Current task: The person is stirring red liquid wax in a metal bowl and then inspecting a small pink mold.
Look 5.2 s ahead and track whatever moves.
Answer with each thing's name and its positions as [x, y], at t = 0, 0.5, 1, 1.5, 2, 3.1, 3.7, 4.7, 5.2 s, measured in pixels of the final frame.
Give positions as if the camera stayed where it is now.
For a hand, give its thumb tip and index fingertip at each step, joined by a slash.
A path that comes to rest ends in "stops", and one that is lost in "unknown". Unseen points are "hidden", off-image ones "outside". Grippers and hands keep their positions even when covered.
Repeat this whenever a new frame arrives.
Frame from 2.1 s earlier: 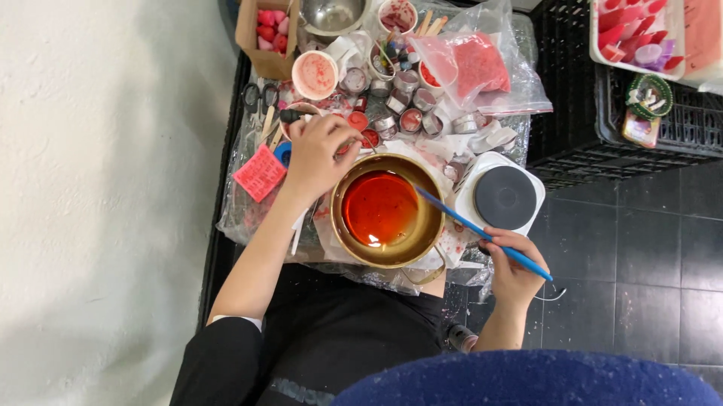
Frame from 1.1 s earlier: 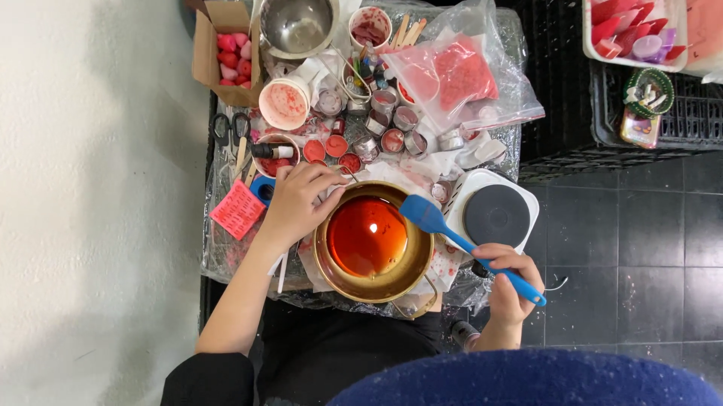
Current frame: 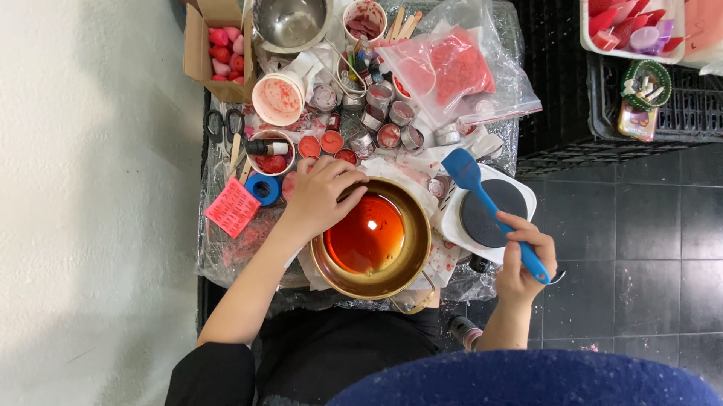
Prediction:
blue silicone spatula: [496, 214] [443, 247] [399, 243] [368, 249] [416, 257] [405, 245] [369, 252] [384, 248] [391, 248]
gold metal bowl with handles: [371, 238] [358, 247] [360, 242] [360, 240] [364, 238] [366, 235] [368, 232] stops
left hand: [361, 192]/[363, 182] [304, 205]/[301, 179] [301, 203]/[297, 177] [297, 206]/[291, 181] [298, 214]/[289, 191] [298, 214]/[286, 197] [299, 212]/[286, 197] [298, 213]/[287, 197] [300, 214]/[283, 202]
right hand: [514, 238]/[515, 236] [478, 246]/[466, 246] [411, 251]/[408, 248] [384, 253]/[379, 253] [443, 247]/[429, 259] [430, 233]/[419, 244] [391, 249]/[382, 255] [408, 236]/[397, 246] [403, 241]/[401, 243]

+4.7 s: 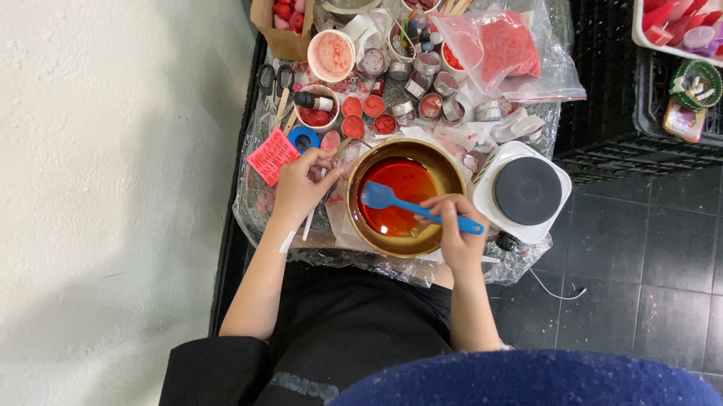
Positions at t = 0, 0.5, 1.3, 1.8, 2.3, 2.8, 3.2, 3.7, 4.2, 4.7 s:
blue silicone spatula: [421, 211] [430, 210] [423, 196] [451, 212] [421, 195] [422, 195] [457, 216] [417, 202] [422, 202] [432, 198]
left hand: [342, 171]/[334, 155] [344, 173]/[329, 159] [345, 185]/[337, 149] stops
right hand: [447, 201]/[434, 211] [443, 204]/[439, 207] [451, 196]/[440, 201] [478, 202]/[461, 213] [442, 190]/[432, 197] [453, 191]/[439, 199] [484, 202]/[468, 215] [436, 198]/[427, 206] [450, 196]/[435, 205] [458, 194]/[446, 203]

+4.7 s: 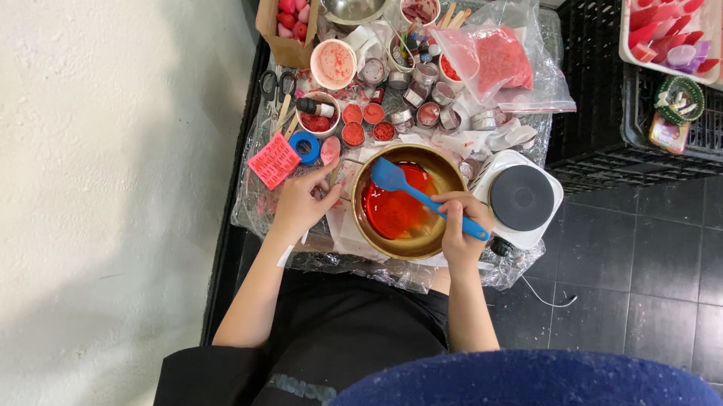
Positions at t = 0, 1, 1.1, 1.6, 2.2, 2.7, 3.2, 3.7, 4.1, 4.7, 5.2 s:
blue silicone spatula: [429, 202] [493, 224] [494, 227] [479, 237] [470, 225] [445, 210] [426, 200] [462, 213] [467, 229] [444, 208] [423, 202]
left hand: [339, 189]/[337, 160] [333, 196]/[333, 168] [333, 197]/[335, 170] [337, 199]/[335, 179] [337, 201]/[335, 180] [337, 200]/[335, 181] [337, 202]/[334, 182] [337, 201]/[335, 181] [338, 203]/[339, 180] stops
right hand: [454, 199]/[443, 207] [531, 226]/[507, 232] [534, 231]/[508, 235] [506, 231]/[491, 238] [493, 220]/[481, 228] [456, 208]/[453, 211] [424, 207]/[430, 203] [482, 214]/[470, 219] [480, 226]/[470, 234] [443, 214]/[449, 212] [414, 216]/[420, 210]

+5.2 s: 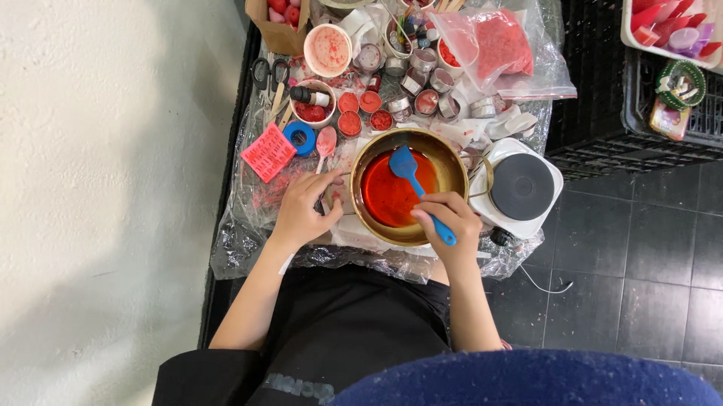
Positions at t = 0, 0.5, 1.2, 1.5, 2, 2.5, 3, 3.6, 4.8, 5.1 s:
blue silicone spatula: [423, 196] [444, 243] [415, 197] [417, 196] [448, 203] [420, 193] [420, 193] [442, 225] [462, 219] [466, 217]
right hand: [413, 211]/[419, 204] [456, 260]/[447, 249] [421, 204]/[419, 204] [430, 205]/[423, 205] [462, 204]/[452, 209] [419, 202]/[424, 199] [428, 201]/[427, 201] [464, 213]/[451, 226] [484, 214]/[469, 221] [491, 209]/[472, 218]

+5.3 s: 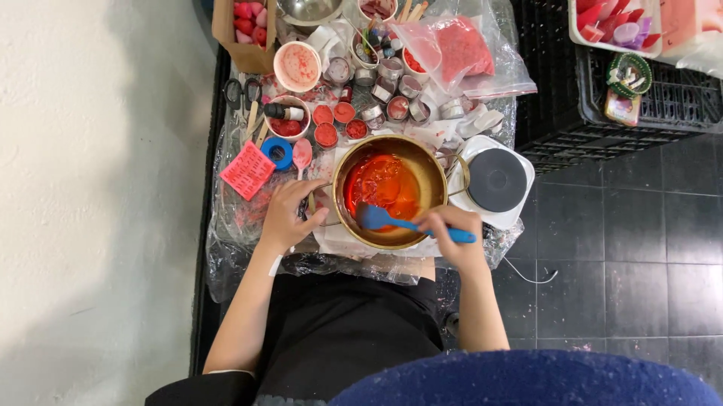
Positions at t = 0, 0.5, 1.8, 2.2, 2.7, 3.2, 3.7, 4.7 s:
blue silicone spatula: [415, 227] [431, 206] [436, 190] [442, 181] [407, 184] [397, 184] [395, 187] [394, 190]
left hand: [326, 212]/[324, 182] [328, 209]/[328, 181] [319, 191]/[313, 162] [319, 190]/[316, 167] [328, 195]/[319, 169] stops
right hand: [430, 214]/[422, 225] [445, 199]/[434, 207] [435, 185]/[453, 187] [434, 177]/[440, 164] [402, 181]/[399, 175] [393, 181]/[387, 180] [389, 189]/[387, 191] [388, 190]/[387, 192]

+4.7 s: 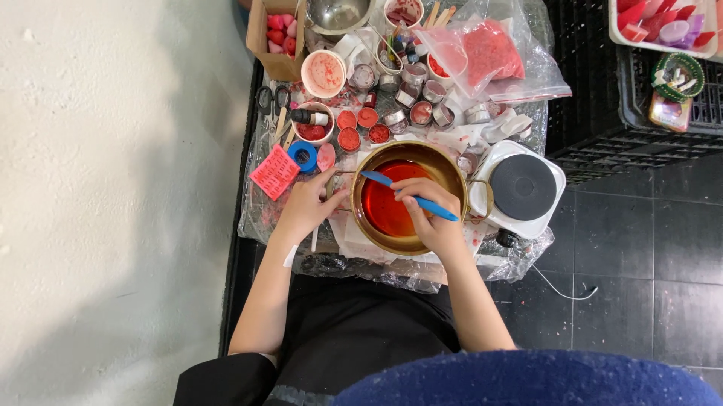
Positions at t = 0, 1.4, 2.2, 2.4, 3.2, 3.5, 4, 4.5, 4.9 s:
blue silicone spatula: [409, 195] [399, 191] [399, 200] [396, 205] [406, 204] [407, 205] [410, 215] [437, 219] [449, 229]
left hand: [346, 194]/[338, 169] [347, 195]/[338, 170] [355, 178]/[343, 167] [355, 178]/[342, 169] [356, 177]/[344, 170] [354, 177]/[341, 167] [356, 177]/[342, 166] [299, 185]/[302, 180] [282, 206]/[291, 188]
right hand: [403, 195]/[402, 197] [392, 193]/[392, 192] [395, 203]/[392, 206] [393, 210]/[392, 212] [410, 203]/[402, 211] [409, 207]/[401, 210] [410, 213]/[404, 223] [439, 225]/[433, 224] [456, 226]/[444, 234]

